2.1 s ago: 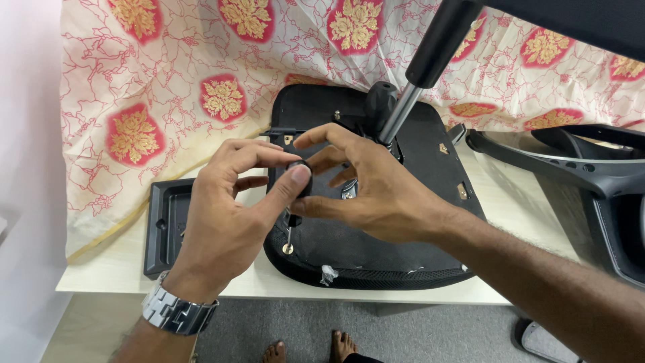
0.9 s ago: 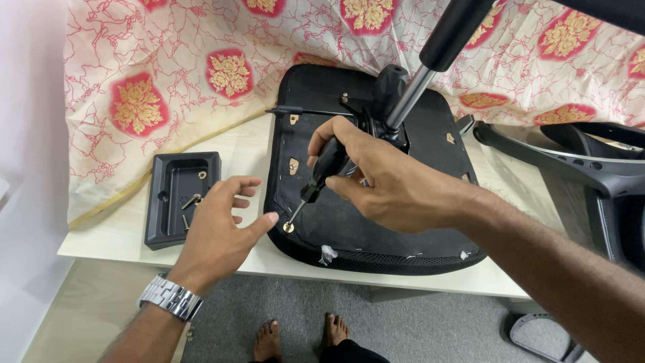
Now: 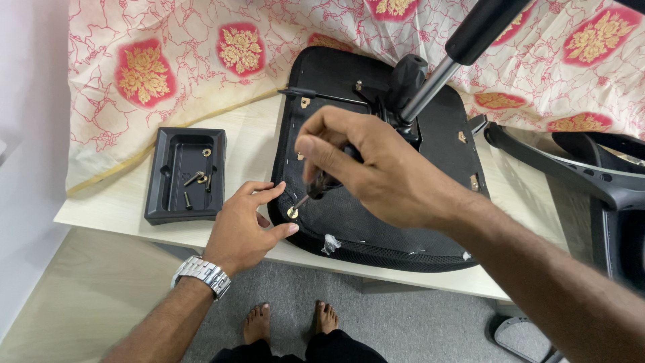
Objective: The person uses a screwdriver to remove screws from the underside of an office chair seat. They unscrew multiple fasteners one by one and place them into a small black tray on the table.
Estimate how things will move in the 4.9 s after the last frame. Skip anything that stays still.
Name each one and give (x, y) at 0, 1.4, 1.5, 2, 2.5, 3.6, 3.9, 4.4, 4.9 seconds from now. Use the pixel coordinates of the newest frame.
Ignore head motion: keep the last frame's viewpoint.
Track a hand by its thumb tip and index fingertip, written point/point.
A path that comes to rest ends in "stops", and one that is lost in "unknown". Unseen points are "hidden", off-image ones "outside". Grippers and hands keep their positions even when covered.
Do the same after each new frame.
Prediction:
black-handled screwdriver: (322, 183) (322, 184) (319, 180) (312, 179) (307, 179) (310, 166) (321, 170) (327, 173) (327, 169)
right hand: (298, 145)/(297, 155) (317, 184)/(333, 160) (320, 197)/(305, 153) (299, 169)/(320, 166) (276, 162)/(290, 161) (302, 180)/(294, 154) (333, 174)/(305, 153) (302, 176)/(326, 141) (288, 185)/(292, 148)

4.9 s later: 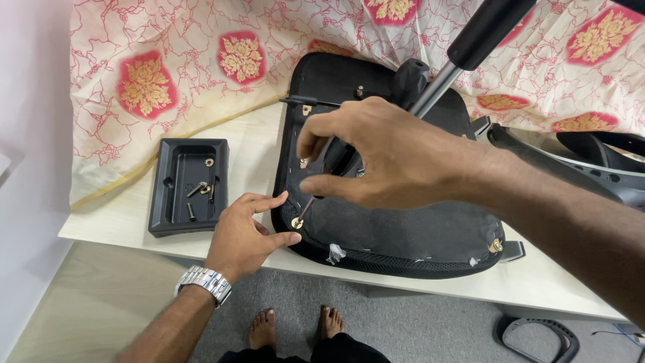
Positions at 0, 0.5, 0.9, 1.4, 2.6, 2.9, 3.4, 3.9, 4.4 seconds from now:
black-handled screwdriver: (326, 176) (324, 180) (327, 182) (322, 183) (375, 180) (385, 188) (394, 174) (397, 186) (401, 205)
brass screw: (297, 223) (297, 222) (295, 222) (295, 222) (307, 219) (307, 220) (315, 230) (315, 222) (317, 228)
left hand: (300, 241)/(287, 198) (298, 242)/(287, 198) (296, 241)/(286, 197) (296, 242)/(285, 198) (303, 225)/(305, 213) (309, 227)/(311, 216) (310, 224)/(306, 221) (306, 223)/(304, 219) (314, 235)/(312, 222)
right hand: (289, 194)/(292, 156) (336, 188)/(320, 159) (320, 185)/(350, 167) (340, 192)/(326, 190) (394, 189)/(387, 165) (408, 192)/(405, 164) (424, 176)/(425, 151) (453, 165)/(447, 167) (418, 202)/(395, 214)

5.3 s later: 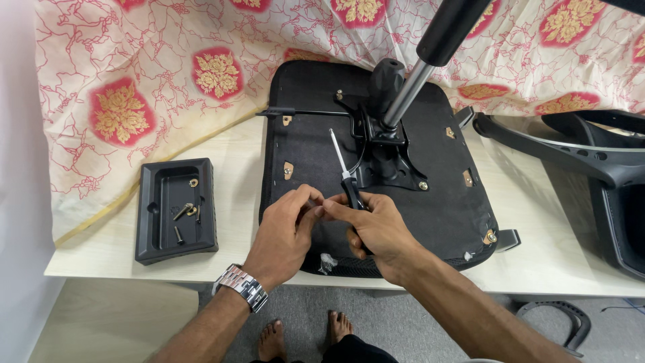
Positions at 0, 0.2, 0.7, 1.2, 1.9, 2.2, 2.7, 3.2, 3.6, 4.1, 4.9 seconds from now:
black-handled screwdriver: (351, 191) (355, 186) (346, 188) (348, 187) (306, 191) (297, 202) (364, 215) (421, 237) (464, 240) (478, 218) (474, 231)
black office chair seat with column and base: (372, 169) (372, 169) (372, 169) (372, 169) (372, 169) (372, 169) (372, 169) (372, 169) (372, 169) (387, 193) (385, 177)
brass screw: (321, 208) (324, 202) (313, 203) (314, 202) (272, 210) (266, 222) (182, 217) (154, 237) stops
brass washer: hidden hidden hidden (194, 208) (169, 230) stops
left hand: (321, 207)/(321, 210) (314, 213)/(312, 209) (308, 216)/(307, 211) (191, 205)/(181, 200) (254, 218)/(259, 199) (261, 227)/(266, 223) (181, 224)/(168, 224) (289, 235)/(280, 215) (345, 199)/(326, 176) (408, 32)/outside (426, 34)/outside
right hand: (331, 203)/(330, 213) (335, 202)/(334, 210) (327, 202)/(326, 209) (328, 201)/(327, 208) (287, 205)/(287, 215) (279, 213)/(278, 224) (355, 220)/(361, 235) (415, 241)/(425, 264) (458, 248)/(462, 263) (462, 236)/(472, 250) (438, 243)/(459, 250)

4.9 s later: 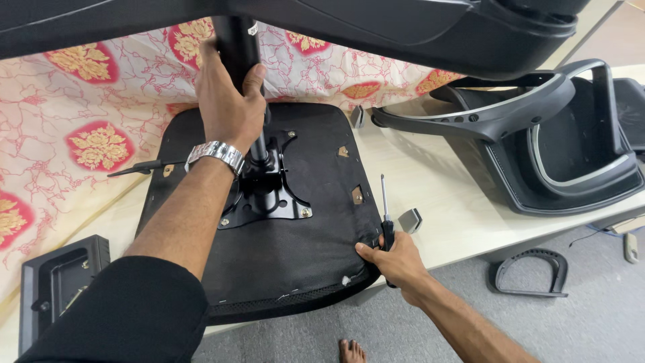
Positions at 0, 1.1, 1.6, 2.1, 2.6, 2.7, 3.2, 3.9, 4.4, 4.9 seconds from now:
black-handled screwdriver: (388, 228) (403, 224) (404, 232) (401, 230) (392, 238) (375, 244) (397, 226) (409, 238) (395, 233) (389, 229)
black office chair seat with column and base: (264, 207) (255, 192) (255, 199) (254, 207) stops
brass screw: (362, 243) (362, 243) (362, 243) (362, 249) (365, 250) (364, 250) (363, 260) (365, 260) (366, 262) (370, 262)
left hand: (261, 69)/(223, 39) (298, 317)/(297, 242) (295, 318)/(301, 232) (297, 317)/(303, 232) (296, 318)/(303, 234) (297, 320)/(302, 235) (292, 323)/(305, 238) stops
right hand: (359, 248)/(378, 250) (407, 227)/(414, 231) (408, 234)/(408, 224) (415, 233)/(417, 228) (414, 227)/(424, 235) (391, 232)/(409, 235) (395, 235)/(394, 221) (415, 200)/(413, 202) (411, 193)/(420, 193) (408, 192)/(392, 185)

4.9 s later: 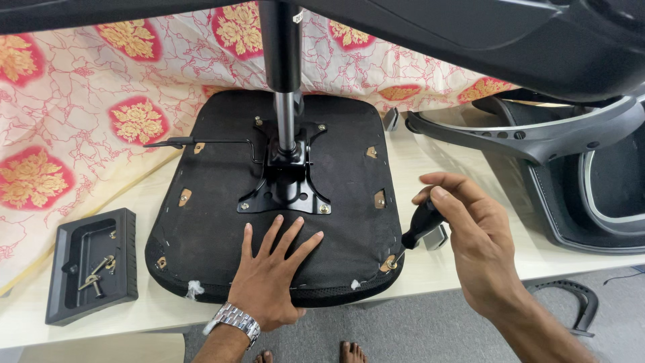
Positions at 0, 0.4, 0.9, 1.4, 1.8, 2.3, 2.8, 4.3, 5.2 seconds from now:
right hand: (440, 195)/(423, 187) (442, 181)/(413, 191) (422, 198)/(427, 211) (436, 194)/(419, 197) (451, 170)/(435, 207) (435, 212)/(456, 222) (406, 199)/(414, 202) (409, 201)/(394, 178) (415, 247)/(404, 218)

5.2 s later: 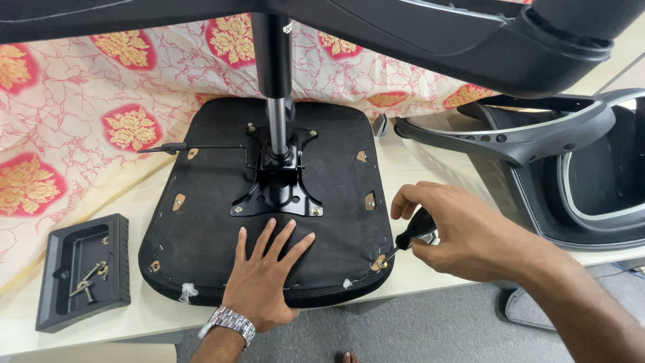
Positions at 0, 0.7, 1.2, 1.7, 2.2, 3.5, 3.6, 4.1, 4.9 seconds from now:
black-handled screwdriver: (408, 235) (412, 233) (409, 231) (416, 249) (415, 236) (418, 235) (422, 235) (417, 240) (403, 232)
right hand: (404, 245)/(393, 217) (401, 208)/(411, 209) (414, 232)/(415, 225) (399, 232)/(425, 240) (426, 250)/(413, 226) (421, 199)/(412, 196) (437, 211)/(444, 217) (422, 253)/(404, 230) (385, 240)/(398, 235)

